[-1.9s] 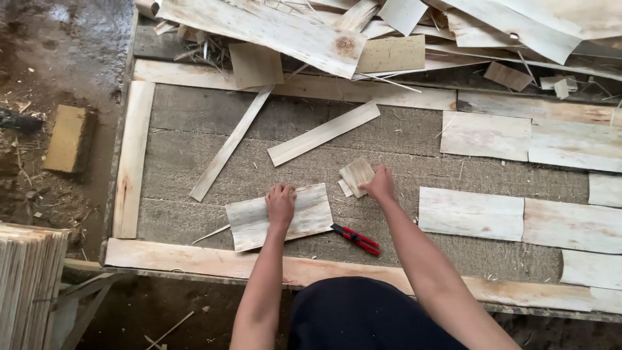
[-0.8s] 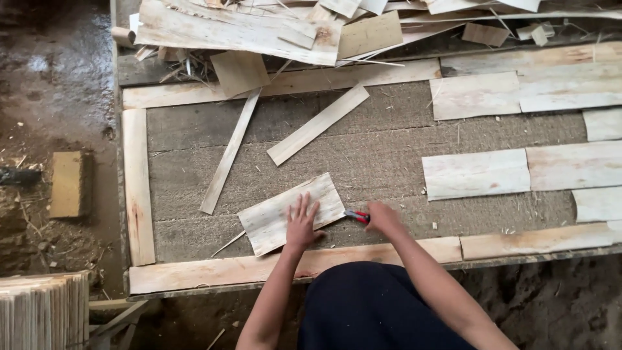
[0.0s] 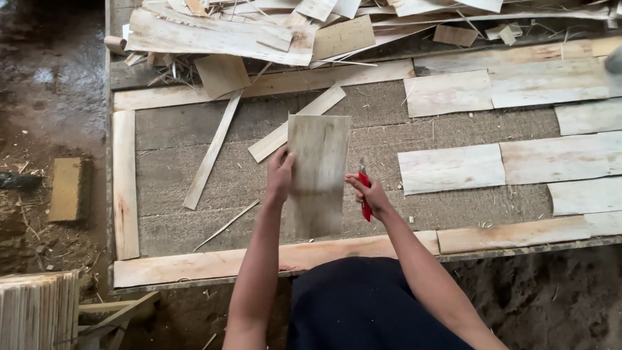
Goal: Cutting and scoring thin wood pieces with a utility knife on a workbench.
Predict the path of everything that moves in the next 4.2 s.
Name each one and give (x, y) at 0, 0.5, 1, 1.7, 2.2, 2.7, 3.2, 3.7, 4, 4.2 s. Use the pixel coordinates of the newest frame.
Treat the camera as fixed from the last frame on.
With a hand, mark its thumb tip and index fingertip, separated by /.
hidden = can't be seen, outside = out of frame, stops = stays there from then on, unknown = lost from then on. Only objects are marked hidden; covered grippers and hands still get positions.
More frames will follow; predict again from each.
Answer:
rectangular pale wood veneer sheet: (318, 175) (349, 183) (349, 167) (349, 169) stops
red utility knife: (364, 192) (386, 188) (384, 172) (364, 130) (360, 130) (359, 128) (358, 131) (359, 138) (360, 155) (360, 153)
left hand: (292, 156)/(295, 145) (340, 174)/(321, 159) (352, 171)/(351, 141) (352, 178)/(353, 145) stops
right hand: (347, 180)/(346, 177) (368, 181)/(373, 180) (374, 171)/(379, 169) (358, 137)/(365, 140) (353, 138)/(362, 138) (350, 140)/(357, 144) (352, 139)/(358, 144) (350, 148)/(358, 152) (355, 163)/(362, 167) (353, 163)/(359, 165)

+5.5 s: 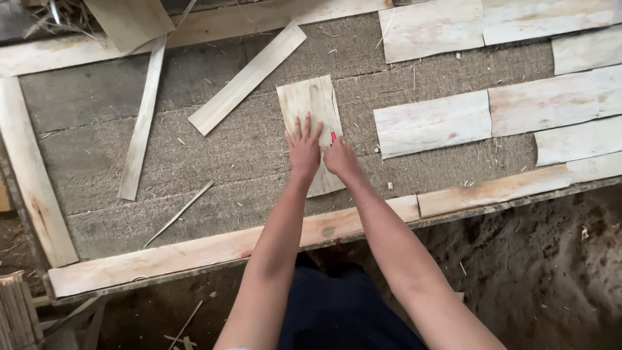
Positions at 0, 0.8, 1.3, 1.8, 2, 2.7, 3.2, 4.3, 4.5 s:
red utility knife: (334, 140) (338, 156) (340, 164) (344, 178) (344, 182) (360, 208) (378, 152) (332, 19) (344, 122)
narrow veneer strip: hidden hidden hidden hidden hidden (354, 133) (365, 108) hidden hidden
left hand: (321, 152)/(322, 125) (322, 160)/(323, 133) (324, 168)/(326, 142) (327, 169)/(326, 140) (327, 169)/(326, 141) (329, 167)/(325, 141) (319, 174)/(317, 150) (319, 173)/(313, 146) (320, 175)/(311, 146)
right hand: (327, 147)/(337, 145) (330, 164)/(339, 162) (334, 174)/(341, 170) (337, 186)/(345, 184) (339, 193)/(347, 189) (347, 223)/(353, 226) (369, 162)/(377, 158) (312, 40)/(319, 47) (331, 136)/(337, 140)

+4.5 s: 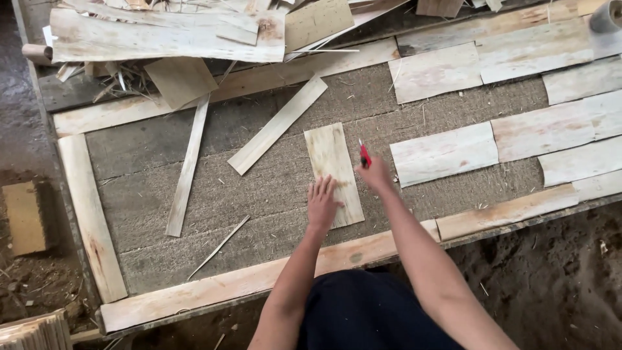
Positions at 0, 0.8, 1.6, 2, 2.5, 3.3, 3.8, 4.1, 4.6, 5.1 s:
rectangular pale wood veneer sheet: (334, 176) (312, 185) (291, 186) (289, 187) (289, 186) (290, 185) (292, 189) (319, 185) (332, 200) (326, 202)
red utility knife: (365, 158) (358, 202) (339, 160) (337, 157) (336, 158) (341, 166) (365, 197) (365, 196) (368, 194) (365, 206)
left hand: (345, 206)/(336, 180) (310, 180)/(309, 163) (332, 187)/(326, 162) (331, 184)/(326, 160) (330, 183)/(326, 160) (328, 184)/(327, 159) (329, 185)/(317, 156) (339, 166)/(329, 160) (334, 185)/(308, 155) (296, 173)/(287, 165)
right hand: (355, 171)/(360, 174) (343, 193)/(346, 199) (332, 167)/(342, 169) (331, 164)/(339, 166) (329, 168)/(336, 168) (337, 176)/(343, 175) (354, 199)/(356, 200) (345, 196)/(355, 196) (346, 200)/(357, 197) (347, 211)/(351, 204)

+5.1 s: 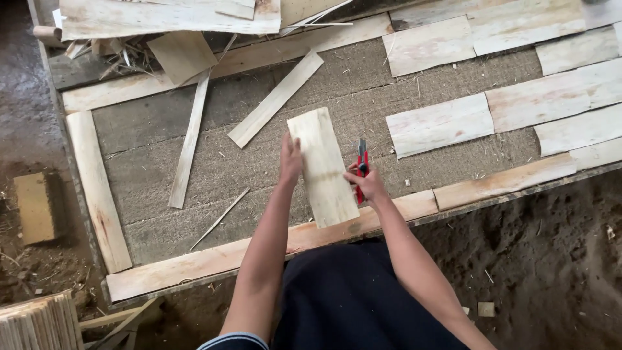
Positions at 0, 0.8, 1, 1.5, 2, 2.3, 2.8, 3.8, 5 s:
rectangular pale wood veneer sheet: (324, 167) (319, 146) (318, 153) (324, 158) (331, 146) (344, 148) (329, 148) (318, 148) (318, 146)
red utility knife: (362, 170) (357, 157) (355, 158) (357, 163) (358, 158) (361, 156) (364, 153) (350, 155) (345, 140)
left hand: (294, 139)/(285, 133) (316, 143)/(310, 143) (293, 141)/(302, 143) (306, 147)/(311, 150) (306, 133)/(319, 140) (335, 151)/(334, 149) (298, 143)/(300, 133) (314, 144)/(306, 124) (329, 159)/(325, 124)
right hand: (344, 175)/(349, 169) (340, 157)/(344, 156) (338, 159)/(342, 159) (341, 161)/(346, 162) (342, 155)/(346, 157) (338, 161)/(341, 163) (347, 153)/(354, 146) (333, 156)/(339, 157) (337, 150)/(342, 152)

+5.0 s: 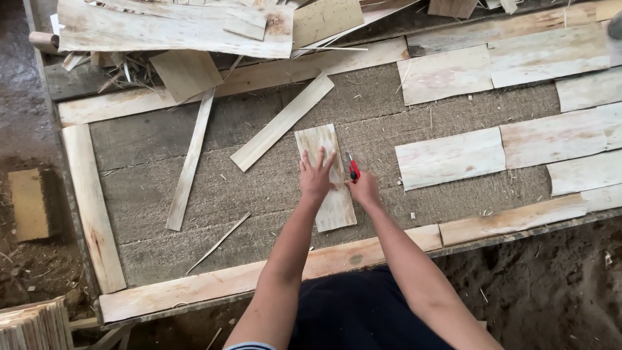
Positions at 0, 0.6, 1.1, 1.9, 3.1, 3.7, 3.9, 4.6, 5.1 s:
rectangular pale wood veneer sheet: (326, 177) (324, 177) (325, 178) (332, 168) (322, 186) (323, 189) (345, 183) (434, 141) (506, 113)
red utility knife: (354, 172) (340, 142) (340, 151) (367, 163) (348, 149) (347, 169) (369, 181) (521, 164) (589, 110)
left hand: (336, 191)/(334, 155) (337, 190)/(334, 154) (337, 190)/(334, 154) (311, 171)/(320, 166) (327, 179)/(323, 150) (327, 181)/(311, 156) (323, 178)/(304, 166) (385, 149)/(373, 134) (457, 123)/(444, 108)
right hand: (345, 182)/(350, 184) (329, 152)/(339, 155) (332, 158)/(341, 161) (347, 169)/(350, 166) (341, 157)/(347, 158) (325, 186)/(349, 170) (351, 180)/(363, 181) (522, 148)/(511, 150) (571, 108)/(574, 102)

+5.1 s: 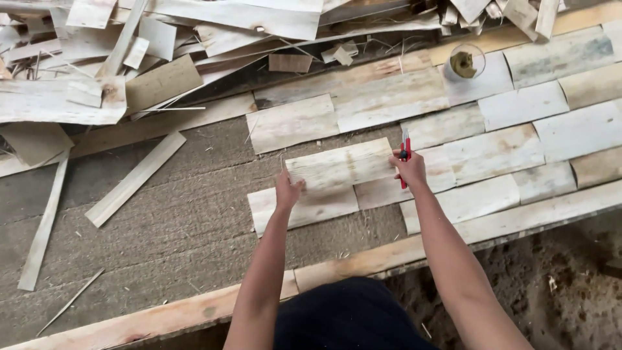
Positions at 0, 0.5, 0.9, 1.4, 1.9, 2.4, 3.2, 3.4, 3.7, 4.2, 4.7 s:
rectangular pale wood veneer sheet: (340, 167) (358, 159) (357, 157) (325, 150) (243, 231) (202, 253) (196, 259) (197, 258) stops
red utility knife: (404, 158) (418, 141) (417, 139) (366, 167) (271, 228) (234, 248) (226, 246) (226, 243) (223, 238) (186, 214) (186, 214)
left hand: (302, 180)/(290, 167) (318, 174)/(307, 165) (318, 172)/(307, 165) (308, 196)/(296, 194) (232, 236)/(224, 228) (200, 256)/(182, 255) (196, 262)/(172, 247) (193, 257)/(193, 236) (205, 261)/(193, 235) (207, 257)/(194, 229) (206, 256)/(195, 230)
right hand: (388, 159)/(394, 152) (404, 146)/(406, 141) (403, 142)/(404, 137) (354, 161)/(352, 156) (255, 239)/(263, 232) (218, 259)/(226, 249) (217, 259)/(221, 252) (219, 257)/(222, 251) (212, 250)/(222, 252) (179, 224)/(194, 218) (180, 224)/(194, 217)

